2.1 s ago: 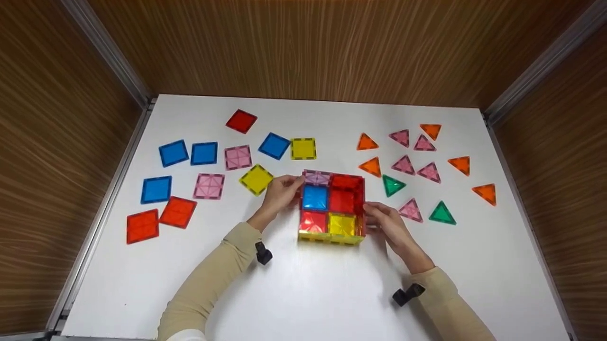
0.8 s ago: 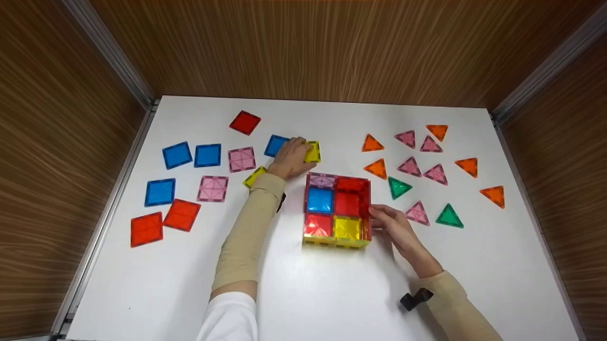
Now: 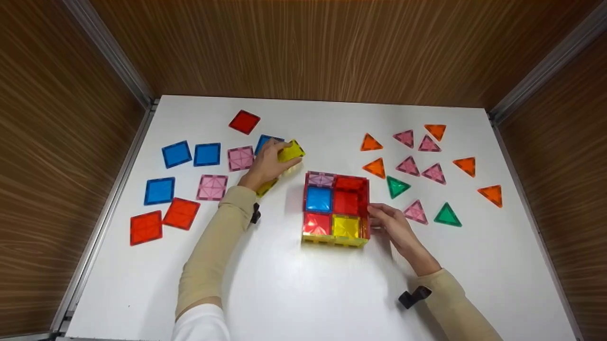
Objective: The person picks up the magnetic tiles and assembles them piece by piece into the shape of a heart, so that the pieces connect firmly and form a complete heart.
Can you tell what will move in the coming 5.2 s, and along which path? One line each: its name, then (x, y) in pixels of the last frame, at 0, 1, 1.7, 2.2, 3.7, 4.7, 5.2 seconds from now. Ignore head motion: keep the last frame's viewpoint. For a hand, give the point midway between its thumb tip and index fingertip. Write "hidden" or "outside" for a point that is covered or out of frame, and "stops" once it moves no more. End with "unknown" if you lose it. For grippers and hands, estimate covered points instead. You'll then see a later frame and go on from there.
yellow square magnetic tile: (291, 152) (292, 220) (298, 221) stops
yellow square magnetic tile: (263, 184) (263, 184) (263, 184) (262, 181) (290, 175) (315, 186) (316, 188)
left hand: (301, 150) (300, 212) (296, 192) (272, 174) (301, 177) (318, 170) (287, 149)

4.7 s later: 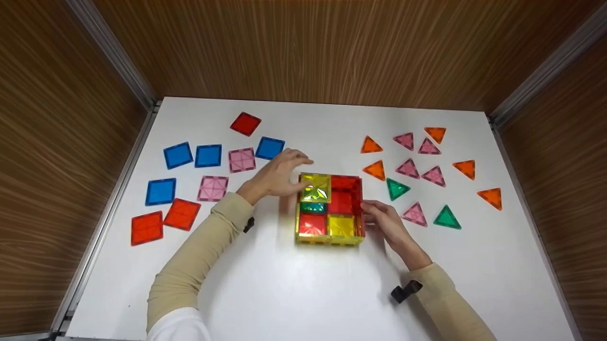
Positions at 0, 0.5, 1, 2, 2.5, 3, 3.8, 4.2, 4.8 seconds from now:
blue square magnetic tile: (270, 148) (270, 148) (273, 150) (280, 163) (298, 155) (338, 178) (347, 190) stops
left hand: (318, 172) (288, 151) (287, 149) (289, 163) (309, 157) (347, 179) (354, 192) (345, 188) (282, 160)

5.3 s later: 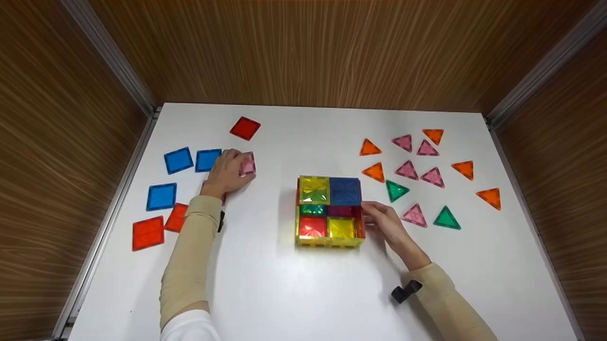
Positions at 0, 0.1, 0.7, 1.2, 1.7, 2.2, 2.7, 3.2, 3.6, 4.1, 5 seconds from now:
pink square magnetic tile: (243, 164) (243, 164) (252, 169) (265, 179) (292, 192) (313, 223) (312, 221) (301, 216) stops
red square magnetic tile: (245, 128) (245, 128) (245, 128) (245, 128) (245, 128) (245, 128) (245, 128) (245, 128) (245, 128) (245, 128) (253, 144)
left hand: (257, 163) (257, 163) (264, 169) (277, 177) (307, 192) (327, 223) (324, 223) (310, 208) (274, 155) (263, 147) (267, 159)

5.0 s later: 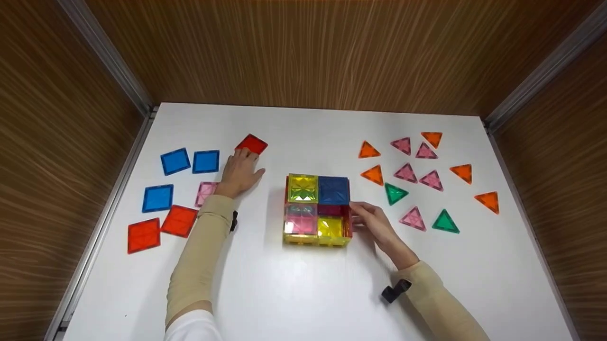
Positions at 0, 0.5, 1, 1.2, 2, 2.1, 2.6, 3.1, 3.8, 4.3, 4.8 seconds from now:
multicolored magnetic tile box: (318, 210) (318, 211) (317, 211) (318, 211) (318, 211) (318, 211) (318, 211) (318, 211) (303, 200) (279, 179) (263, 167)
red square magnetic tile: (251, 146) (253, 147) (258, 158) (263, 161) (322, 213) (327, 219) (338, 227) (277, 181) stops
left hand: (266, 161) (262, 151) (263, 160) (269, 164) (323, 214) (328, 220) (338, 225) (321, 223) (296, 210) (274, 187) (259, 175)
right hand: (353, 202) (354, 202) (354, 202) (354, 202) (354, 202) (354, 202) (355, 202) (354, 211) (336, 210) (311, 188) (295, 175)

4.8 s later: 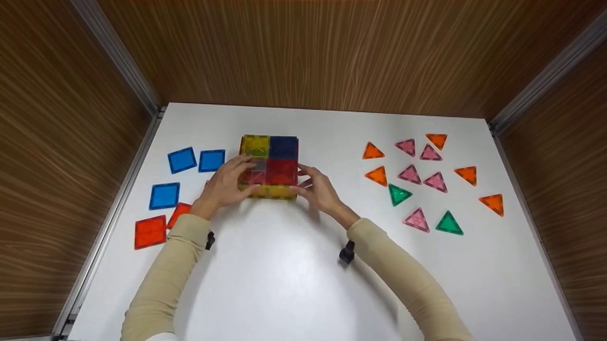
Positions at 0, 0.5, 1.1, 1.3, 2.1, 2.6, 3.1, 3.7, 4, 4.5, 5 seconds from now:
orange triangular magnetic tile: (377, 175) (377, 175) (376, 176) (365, 182) (330, 204) stops
green triangular magnetic tile: (398, 194) (398, 194) (398, 194) (398, 194) (398, 194) (396, 195) (390, 196) (350, 202) (344, 202) stops
left hand: (264, 174) (284, 180) (287, 181) (287, 180) (289, 181) (337, 210) stops
right hand: (299, 174) (348, 179) (383, 181) (373, 186) (341, 207) (392, 192) (393, 197) (353, 204) (347, 204) (388, 205) (418, 216)

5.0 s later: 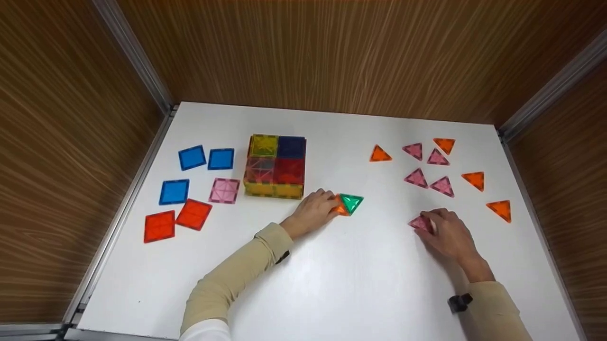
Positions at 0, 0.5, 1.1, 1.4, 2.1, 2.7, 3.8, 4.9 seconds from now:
orange triangular magnetic tile: (340, 207) (339, 207) (339, 207) (339, 207) (339, 208) (341, 206) (337, 173) (337, 171)
green triangular magnetic tile: (351, 203) (351, 203) (351, 203) (351, 203) (352, 203) (352, 205) (346, 169) (346, 167)
pink triangular magnetic tile: (421, 224) (384, 216) (363, 210) (362, 211) (364, 211) (366, 210) (358, 172) (357, 170)
left hand: (345, 207) (345, 208) (345, 208) (347, 205) (350, 204) (349, 200) (340, 166) (340, 163)
right hand: (424, 220) (387, 212) (364, 209) (365, 207) (366, 203) (367, 206) (364, 172) (381, 161)

